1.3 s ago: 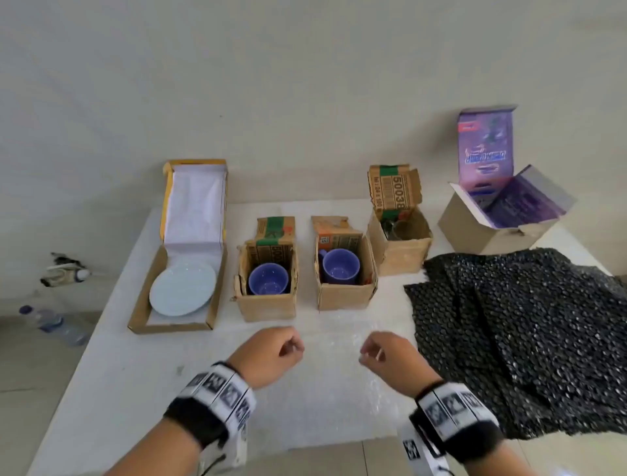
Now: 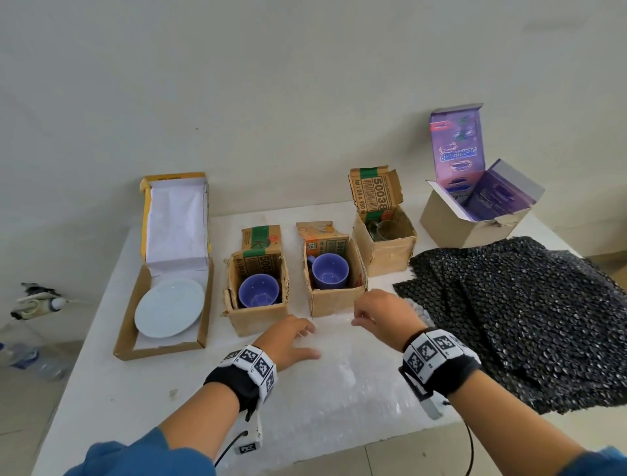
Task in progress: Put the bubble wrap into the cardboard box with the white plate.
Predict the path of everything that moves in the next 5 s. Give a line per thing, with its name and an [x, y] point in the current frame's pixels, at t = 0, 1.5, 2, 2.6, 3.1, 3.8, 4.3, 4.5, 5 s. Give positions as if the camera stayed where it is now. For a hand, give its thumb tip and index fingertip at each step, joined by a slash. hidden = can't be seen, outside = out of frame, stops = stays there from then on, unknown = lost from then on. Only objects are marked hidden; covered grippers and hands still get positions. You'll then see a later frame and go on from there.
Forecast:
clear bubble wrap sheet: hidden [128, 261] [123, 293] [140, 329] [156, 338] [170, 341] [172, 342] [172, 342] [148, 340]
left hand: [323, 351]/[318, 328] [127, 278]/[104, 233] [115, 296]/[122, 288] [133, 322]/[140, 316] [137, 339]/[146, 339] [151, 347]/[156, 353] [153, 349]/[152, 358] [156, 341]/[165, 341] [161, 324]/[157, 330]
right hand: [350, 317]/[357, 315] [137, 247]/[175, 234] [113, 308]/[138, 280] [146, 331]/[154, 311] [176, 315]/[184, 300] [180, 320]/[189, 298] [181, 320]/[187, 298] [180, 320]/[187, 298] [176, 305]/[178, 305]

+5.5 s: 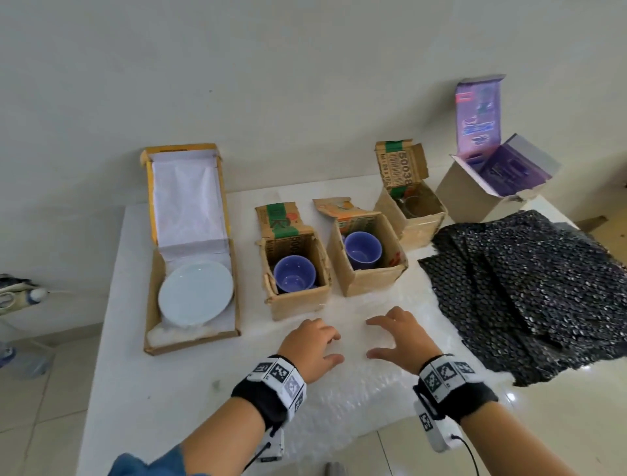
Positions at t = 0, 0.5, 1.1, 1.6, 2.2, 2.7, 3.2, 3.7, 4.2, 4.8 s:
clear bubble wrap sheet: [343, 378] [365, 357] [318, 278] [203, 233] [167, 231] [169, 251] [174, 255] [183, 256] [189, 257] [192, 257]
left hand: [344, 353]/[341, 332] [355, 336]/[349, 327] [317, 278]/[304, 265] [201, 258]/[167, 230] [156, 243]/[145, 251] [175, 268]/[170, 258] [169, 267]/[174, 265] [171, 282]/[176, 271] [176, 264]/[185, 257] [262, 308]/[262, 306]
right hand: [365, 354]/[366, 322] [370, 325]/[368, 312] [319, 268]/[316, 246] [213, 239]/[232, 211] [184, 223]/[196, 228] [174, 256]/[175, 241] [180, 255]/[183, 248] [197, 256]/[188, 251] [194, 260]/[187, 252] [317, 317]/[313, 307]

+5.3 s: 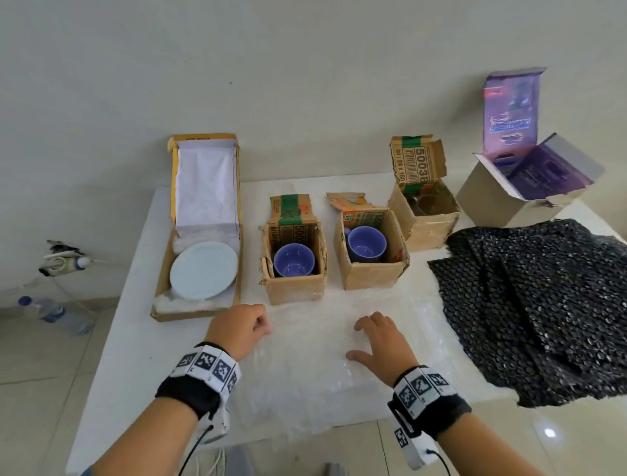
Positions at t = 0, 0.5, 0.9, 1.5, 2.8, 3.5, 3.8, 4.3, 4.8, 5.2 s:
clear bubble wrap sheet: [304, 358] [367, 310] [383, 342] [383, 292] [212, 229] [218, 237] [214, 235] [221, 238] stops
left hand: [273, 326]/[264, 328] [345, 293]/[348, 284] [377, 317]/[368, 292] [383, 296]/[380, 286] [196, 234]/[207, 217] [208, 242]/[218, 227] [210, 242]/[218, 226] [211, 246]/[219, 232] [208, 241]/[215, 236] [207, 244]/[215, 240]
right hand: [345, 349]/[353, 326] [390, 304]/[371, 309] [399, 334]/[406, 320] [384, 309]/[398, 284] [219, 230]/[217, 214] [224, 242]/[225, 230] [214, 240]/[217, 227] [233, 242]/[228, 239] [232, 241]/[228, 236] [228, 248]/[232, 247]

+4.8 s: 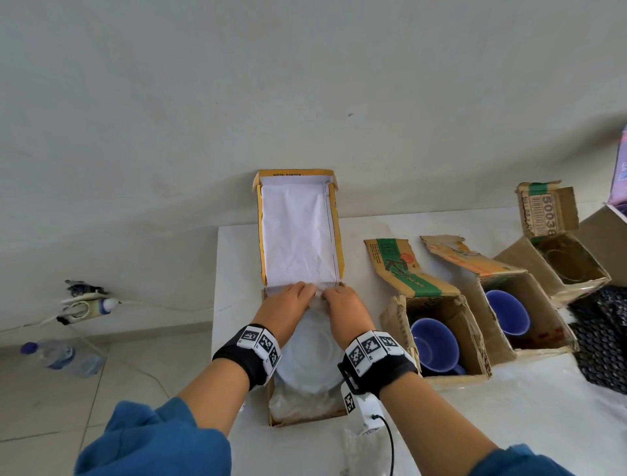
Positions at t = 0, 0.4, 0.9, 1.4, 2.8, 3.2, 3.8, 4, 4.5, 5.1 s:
clear bubble wrap sheet: hidden hidden hidden outside [539, 445] [582, 412] [484, 372] [462, 369] [399, 353] [333, 393]
left hand: [305, 305]/[311, 296] [306, 310]/[310, 301] [315, 317]/[310, 314] [401, 368]/[391, 366] [504, 426]/[472, 408] [574, 415]/[479, 333] [449, 377]/[416, 334] [431, 365]/[413, 326] [390, 352]/[369, 333] [332, 391]/[320, 380]
right hand: [335, 305]/[325, 297] [329, 313]/[326, 307] [330, 322]/[324, 297] [456, 392]/[466, 400] [547, 412]/[549, 416] [579, 363]/[586, 379] [485, 353]/[515, 323] [465, 388]/[494, 286] [408, 341]/[402, 324] [347, 376]/[342, 363]

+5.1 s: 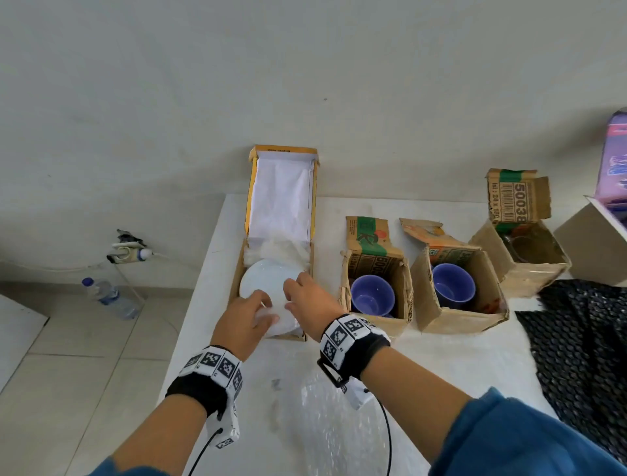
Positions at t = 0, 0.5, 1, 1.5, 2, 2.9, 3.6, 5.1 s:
clear bubble wrap sheet: [276, 252] [276, 252] [276, 252] [276, 252] [276, 252] [293, 251] stops
clear bubble wrap sheet: [275, 315] [277, 323] [271, 321] [276, 324] [279, 326] [264, 324] stops
left hand: [276, 314]/[269, 306] [277, 321]/[276, 319] [274, 324]/[275, 308] [273, 324]/[275, 315] [280, 330]/[273, 330] [283, 258]/[292, 250] [283, 256]/[294, 247] [287, 266]/[299, 252]
right hand: [289, 304]/[289, 296] [305, 335]/[293, 329] [296, 343]/[281, 326] [298, 343]/[291, 329] [302, 324]/[292, 312] [300, 289]/[301, 269] [299, 293]/[302, 268] [300, 295]/[301, 271]

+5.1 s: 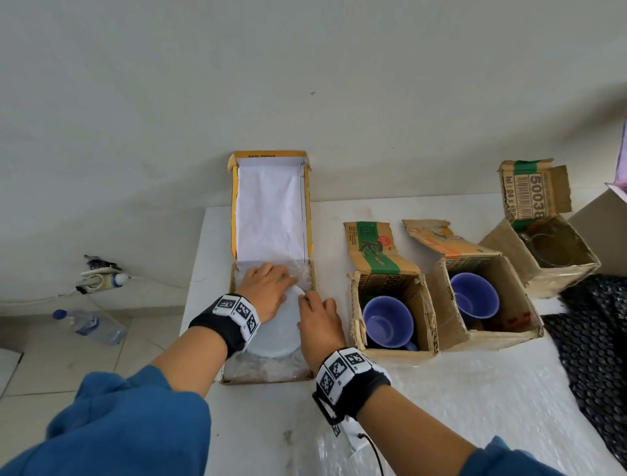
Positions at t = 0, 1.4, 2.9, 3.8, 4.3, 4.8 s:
clear bubble wrap sheet: [292, 273] [269, 279] [269, 279] hidden hidden hidden
clear bubble wrap sheet: [358, 447] [358, 447] [416, 273] [269, 306] [277, 310] [280, 314]
left hand: [285, 291]/[296, 272] [450, 418]/[429, 383] [468, 294]/[435, 262] [268, 340]/[241, 283] [279, 369]/[275, 298] [280, 366]/[258, 292]
right hand: [302, 322]/[301, 293] [493, 405]/[493, 403] [522, 248]/[514, 200] [289, 319]/[293, 291] [283, 370]/[281, 286] [302, 363]/[287, 286]

